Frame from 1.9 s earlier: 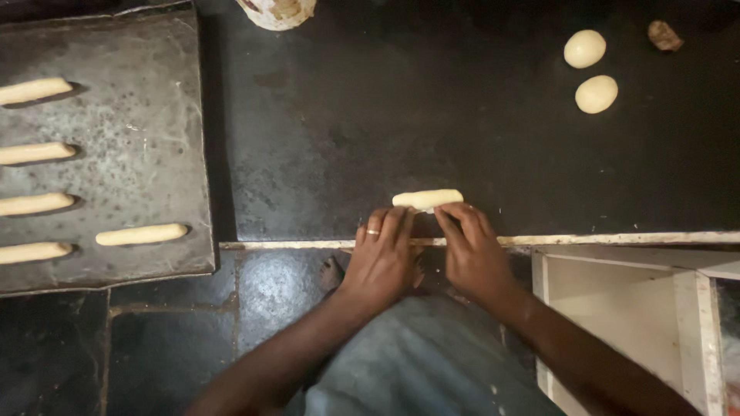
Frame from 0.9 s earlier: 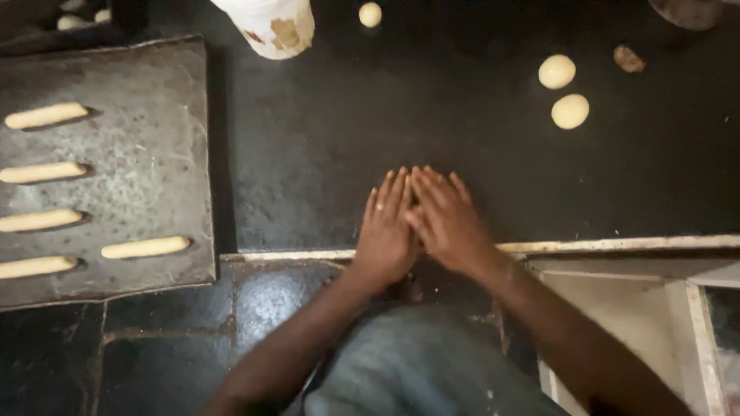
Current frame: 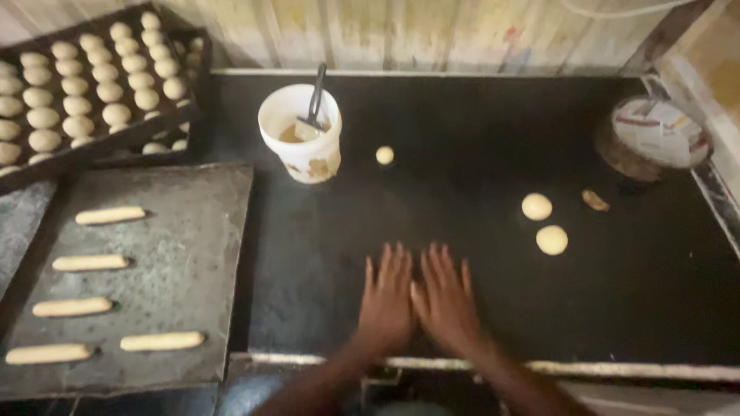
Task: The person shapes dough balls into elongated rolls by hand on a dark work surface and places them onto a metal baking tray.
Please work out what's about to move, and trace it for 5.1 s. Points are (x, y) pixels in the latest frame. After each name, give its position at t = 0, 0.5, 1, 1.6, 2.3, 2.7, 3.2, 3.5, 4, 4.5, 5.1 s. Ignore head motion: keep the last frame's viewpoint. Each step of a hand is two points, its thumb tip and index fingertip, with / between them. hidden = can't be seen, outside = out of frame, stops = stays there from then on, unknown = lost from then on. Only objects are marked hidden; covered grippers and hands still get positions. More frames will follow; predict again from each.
tapered dough roll: hidden (419, 312) (425, 340) (422, 314) (417, 301) (422, 337) (404, 333) (404, 337) hidden hidden (412, 286)
left hand: (411, 293)/(406, 255) (415, 319)/(411, 277) (416, 358)/(416, 308) (417, 295)/(403, 259) (415, 288)/(400, 250) (424, 356)/(428, 323) (393, 335)/(383, 315) (374, 320)/(368, 295) (408, 289)/(393, 250) (401, 310)/(396, 266) (408, 255)/(392, 221)
right hand: (414, 287)/(427, 255) (416, 311)/(426, 274) (415, 341)/(431, 298) (417, 288)/(432, 254) (417, 275)/(433, 239) (516, 298)/(496, 283) (499, 334)/(490, 321) (461, 335)/(457, 324) (404, 290)/(414, 253) (403, 300)/(415, 261) (407, 264)/(421, 230)

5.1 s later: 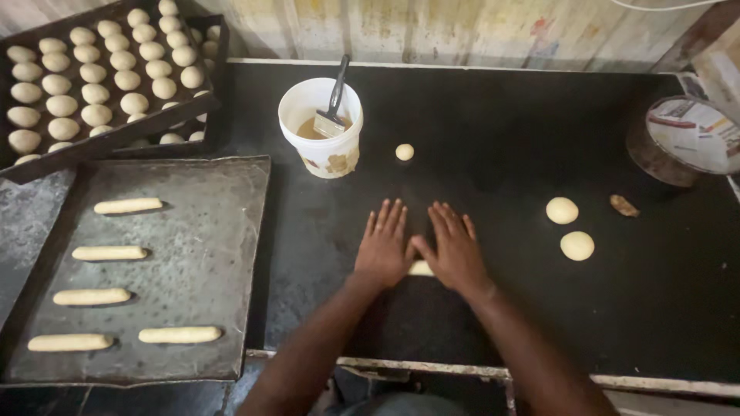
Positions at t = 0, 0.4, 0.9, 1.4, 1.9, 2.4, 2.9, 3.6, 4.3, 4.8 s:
tapered dough roll: (421, 268) (424, 297) (423, 297) (414, 324) (417, 323) (418, 336) (425, 334) (427, 334) (424, 289) (421, 282)
left hand: (418, 238)/(403, 204) (417, 304)/(410, 259) (415, 302)/(407, 263) (403, 362)/(400, 309) (428, 336)/(431, 316) (376, 325)/(376, 309) (423, 331)/(419, 291) (425, 348)/(419, 299) (419, 266)/(405, 233) (415, 258)/(399, 225)
right hand: (417, 246)/(431, 214) (417, 304)/(430, 259) (417, 308)/(433, 263) (436, 334)/(447, 293) (479, 326)/(474, 313) (433, 348)/(433, 323) (425, 339)/(434, 300) (420, 347)/(434, 299) (426, 267)/(447, 234) (424, 261)/(448, 226)

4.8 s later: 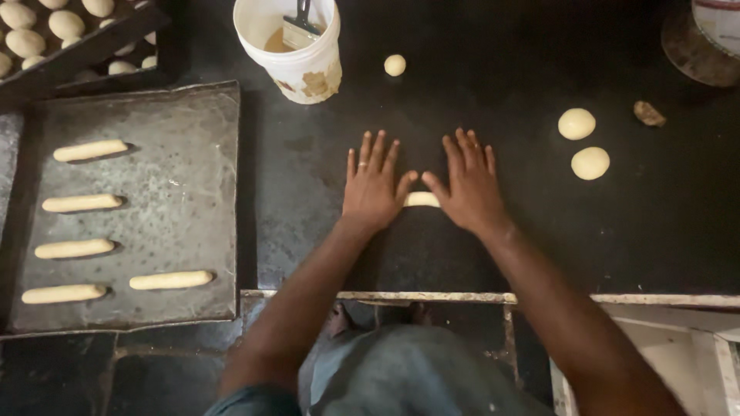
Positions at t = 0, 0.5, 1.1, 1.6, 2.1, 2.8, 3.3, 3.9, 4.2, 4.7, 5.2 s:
tapered dough roll: (421, 199) (423, 206) (417, 235) (419, 235) (416, 223) (420, 233) (418, 216) (415, 238) (415, 238) (411, 256) (397, 268)
left hand: (414, 174)/(394, 139) (415, 190)/(394, 151) (362, 192)/(358, 165) (400, 265)/(397, 225) (420, 229)/(415, 185) (415, 245)/(410, 203) (409, 229)/(405, 186) (375, 261)/(363, 216) (369, 245)/(358, 213) (392, 290)/(392, 253) (380, 279)/(381, 258)
right hand: (424, 176)/(448, 136) (425, 186)/(451, 147) (483, 187)/(466, 167) (458, 234)/(446, 206) (421, 215)/(424, 177) (422, 240)/(423, 197) (418, 224)/(424, 182) (482, 231)/(489, 201) (478, 232)/(478, 212) (443, 275)/(435, 251) (417, 285)/(412, 255)

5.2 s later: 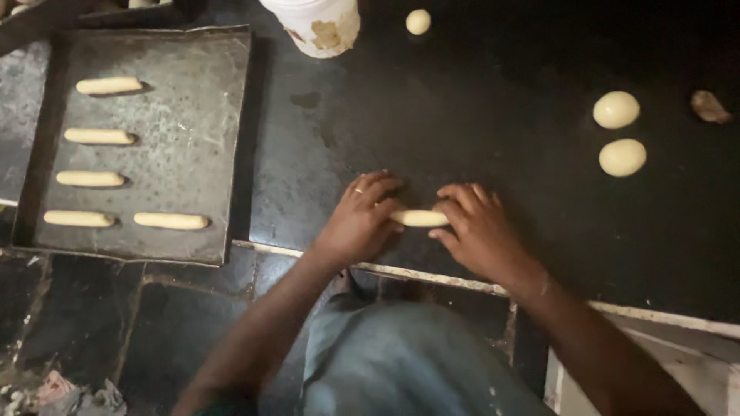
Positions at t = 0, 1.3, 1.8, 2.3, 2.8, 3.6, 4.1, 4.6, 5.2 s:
tapered dough roll: (420, 217) (181, 180) (181, 177) (169, 170) (192, 168) (121, 168) stops
round dough piece: (622, 157) (622, 157) (622, 157) (622, 157) (622, 157) (622, 157) (622, 157) (579, 113) (453, 120)
left hand: (400, 226)/(404, 205) (193, 191)/(193, 184) (189, 197)/(184, 187) (182, 194)/(183, 177) (182, 198)/(197, 189) (170, 168)/(165, 150) (298, 198)/(289, 178) (311, 190)/(304, 173) (315, 185)/(308, 175)
right hand: (437, 238)/(437, 207) (233, 195)/(233, 180) (259, 192)/(252, 180) (257, 195)/(256, 175) (270, 192)/(268, 182) (448, 216)/(455, 210) (559, 223)/(568, 215) (562, 113)/(586, 88) (485, 105)/(494, 99)

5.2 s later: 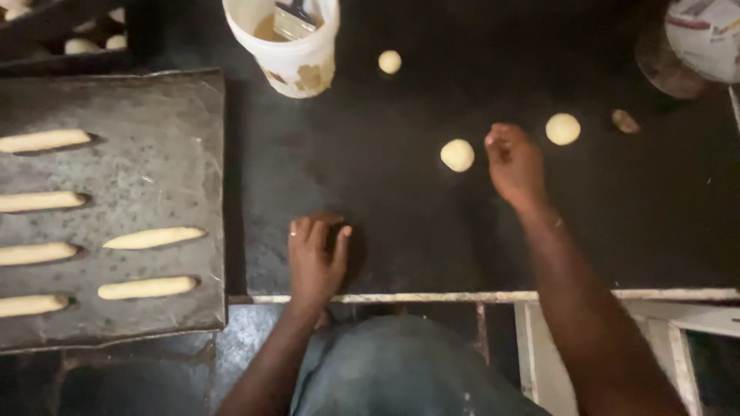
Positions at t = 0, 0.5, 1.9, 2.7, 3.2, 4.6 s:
round dough piece: (458, 155) (404, 166) (424, 145) (447, 205) (433, 226) (433, 227)
left hand: (345, 231)/(337, 222) (339, 228)/(339, 227) (348, 229)/(341, 230) (349, 234)/(345, 231) stops
right hand: (489, 140)/(492, 134) (396, 171)/(403, 150) (436, 162)/(421, 136) (449, 219)/(441, 192) (394, 283)/(421, 216) (383, 146)/(400, 134)

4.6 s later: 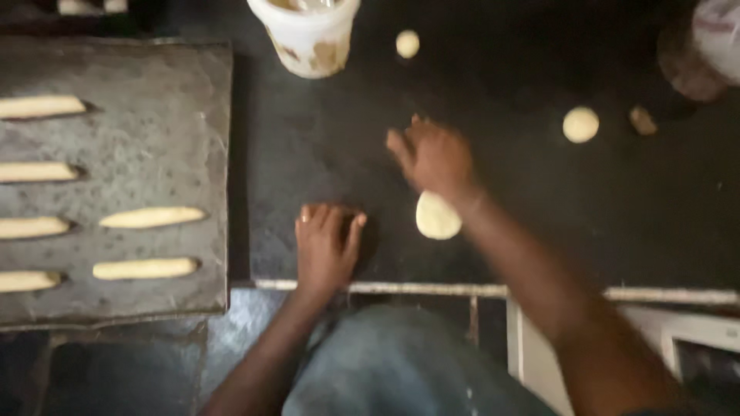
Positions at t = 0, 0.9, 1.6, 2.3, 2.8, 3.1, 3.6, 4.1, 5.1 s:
round dough piece: (438, 215) (431, 221) (438, 229) (436, 241) (436, 240) (431, 218) stops
left hand: (360, 220)/(353, 215) (356, 214)/(343, 214) (399, 235)/(396, 216) (421, 249)/(428, 239) (412, 244)/(423, 228) (403, 227)/(415, 193) (426, 259)/(423, 209) (405, 229)/(410, 185) (429, 257)/(434, 205)
right hand: (390, 130)/(408, 119) (393, 170)/(408, 135) (439, 222)/(449, 211) (453, 245)/(454, 230) (460, 244)/(455, 228) (467, 202)/(465, 188) (427, 276)/(434, 208) (429, 253)/(442, 195) (427, 268)/(442, 214)

